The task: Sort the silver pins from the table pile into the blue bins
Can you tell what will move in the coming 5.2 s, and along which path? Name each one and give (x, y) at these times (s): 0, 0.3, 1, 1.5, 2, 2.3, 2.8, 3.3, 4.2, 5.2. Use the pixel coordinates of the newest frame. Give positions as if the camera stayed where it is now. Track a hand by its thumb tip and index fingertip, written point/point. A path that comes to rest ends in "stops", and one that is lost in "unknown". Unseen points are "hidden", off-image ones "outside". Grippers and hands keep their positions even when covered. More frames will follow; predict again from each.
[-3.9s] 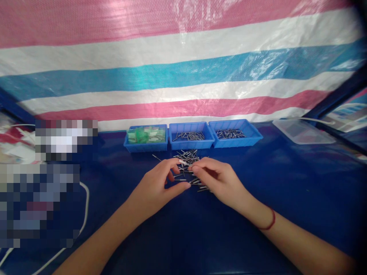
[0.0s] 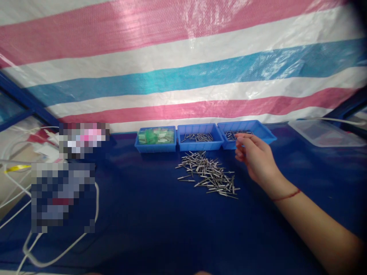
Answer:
silver pin: hidden hidden hidden (197, 182) (191, 171) (195, 172) (197, 174) (196, 176) (230, 135) hidden
right hand: (237, 139)/(238, 137) (234, 143)/(233, 140) (214, 155)/(213, 156) (208, 162)/(206, 164) (207, 168)/(202, 164) (201, 176)/(197, 174) (200, 177)/(195, 173) (200, 178)/(195, 177) (227, 145)/(225, 146) (217, 152)/(214, 157)

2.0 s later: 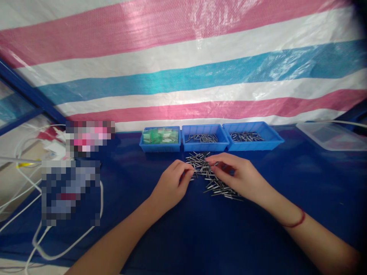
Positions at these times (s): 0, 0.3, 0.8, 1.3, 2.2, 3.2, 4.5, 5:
silver pin: (195, 171) (200, 172) (202, 174) (200, 176) (236, 136) hidden hidden hidden
left hand: (192, 172)/(194, 175) (197, 174)/(197, 178) (203, 181)/(204, 183) (204, 182)/(201, 185) (193, 181)/(193, 174) (192, 182)/(193, 180) (207, 178)/(205, 182) (207, 179)/(209, 183)
right hand: (212, 168)/(206, 164) (207, 176)/(202, 174) (205, 178)/(200, 173) (205, 178)/(200, 177) (233, 146)/(230, 147) (222, 152)/(219, 158) (209, 175)/(208, 179) (207, 177)/(206, 182)

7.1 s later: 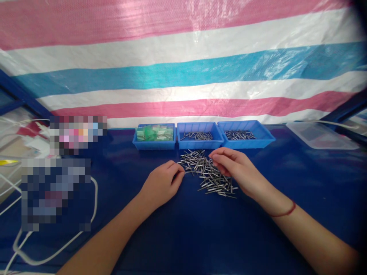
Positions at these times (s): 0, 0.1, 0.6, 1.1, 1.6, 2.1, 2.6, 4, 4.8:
silver pin: (188, 172) (190, 170) (195, 174) (199, 173) (197, 173) (198, 172) (196, 173) hidden hidden
left hand: (184, 174)/(184, 177) (186, 173)/(187, 176) (195, 177)/(196, 180) (197, 179)/(198, 178) (198, 179)/(199, 180) (199, 179)/(200, 180) (199, 179)/(201, 178) (176, 166)/(177, 164) (183, 175)/(183, 174)
right hand: (211, 157)/(209, 159) (204, 166)/(202, 166) (198, 178)/(195, 176) (198, 176)/(198, 179) (198, 177)/(197, 178) (198, 177)/(196, 175) (198, 176)/(197, 176) (244, 134)/(235, 134) (209, 157)/(205, 161)

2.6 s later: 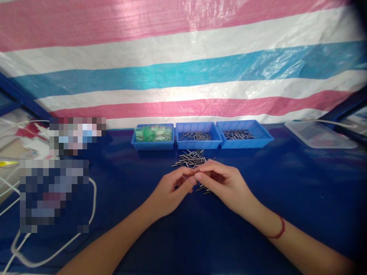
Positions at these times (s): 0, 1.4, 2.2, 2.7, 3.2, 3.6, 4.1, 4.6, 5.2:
silver pin: hidden hidden hidden (186, 170) (193, 174) (195, 174) (189, 174) (230, 132) hidden
left hand: (197, 179)/(200, 178) (175, 167)/(176, 164) (182, 175)/(182, 175) (183, 171)/(188, 161) (192, 178)/(192, 172) (196, 179)/(197, 178) (191, 177)/(191, 175) (184, 173)/(185, 163) (188, 177)/(190, 175)
right hand: (197, 176)/(195, 176) (243, 134)/(234, 134) (208, 157)/(204, 161) (201, 168)/(197, 167) (197, 176)/(195, 178) (200, 176)/(197, 178) (199, 176)/(194, 175) (228, 141)/(226, 143) (221, 150)/(219, 148)

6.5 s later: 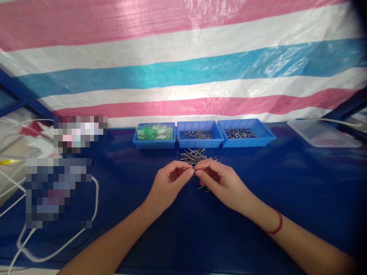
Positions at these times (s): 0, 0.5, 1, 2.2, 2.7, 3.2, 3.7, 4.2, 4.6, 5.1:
silver pin: hidden hidden hidden (193, 173) (198, 171) (199, 175) (191, 172) (239, 128) hidden hidden
left hand: (194, 172)/(192, 170) (192, 172)/(192, 169) (190, 173)/(192, 169) (189, 176)/(190, 173) (194, 175)/(195, 174) (200, 179)/(200, 178) (193, 176)/(191, 175) (187, 170)/(187, 167) (190, 178)/(190, 178) (191, 179)/(188, 178)
right hand: (197, 173)/(194, 175) (196, 174)/(193, 177) (200, 172)/(197, 170) (225, 146)/(226, 134) (204, 173)/(199, 169) (204, 175)/(203, 177) (203, 177)/(200, 179) (234, 137)/(234, 142) (231, 140)/(228, 143) (208, 162)/(207, 167)

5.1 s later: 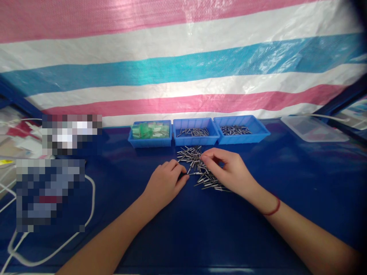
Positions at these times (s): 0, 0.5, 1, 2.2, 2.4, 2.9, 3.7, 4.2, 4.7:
silver pin: (189, 170) (187, 171) (190, 174) (194, 166) (200, 162) hidden hidden hidden hidden
pile of silver pins: (202, 169) (202, 169) (202, 169) (202, 169) (202, 169) (202, 169) (201, 164) (200, 163) (196, 163)
left hand: (187, 176)/(185, 176) (183, 170)/(184, 174) (191, 176)/(189, 166) (187, 170)/(188, 169) (189, 173)/(189, 167) (188, 172)/(186, 157) (203, 187)/(196, 154) (196, 172)/(198, 161) (195, 173)/(197, 161)
right hand: (204, 159)/(202, 165) (195, 177)/(191, 176) (193, 178)/(189, 179) (199, 170)/(200, 172) (203, 161)/(207, 171) (235, 128)/(233, 134) (208, 171)/(201, 160) (203, 164)/(196, 161) (202, 162)/(197, 161)

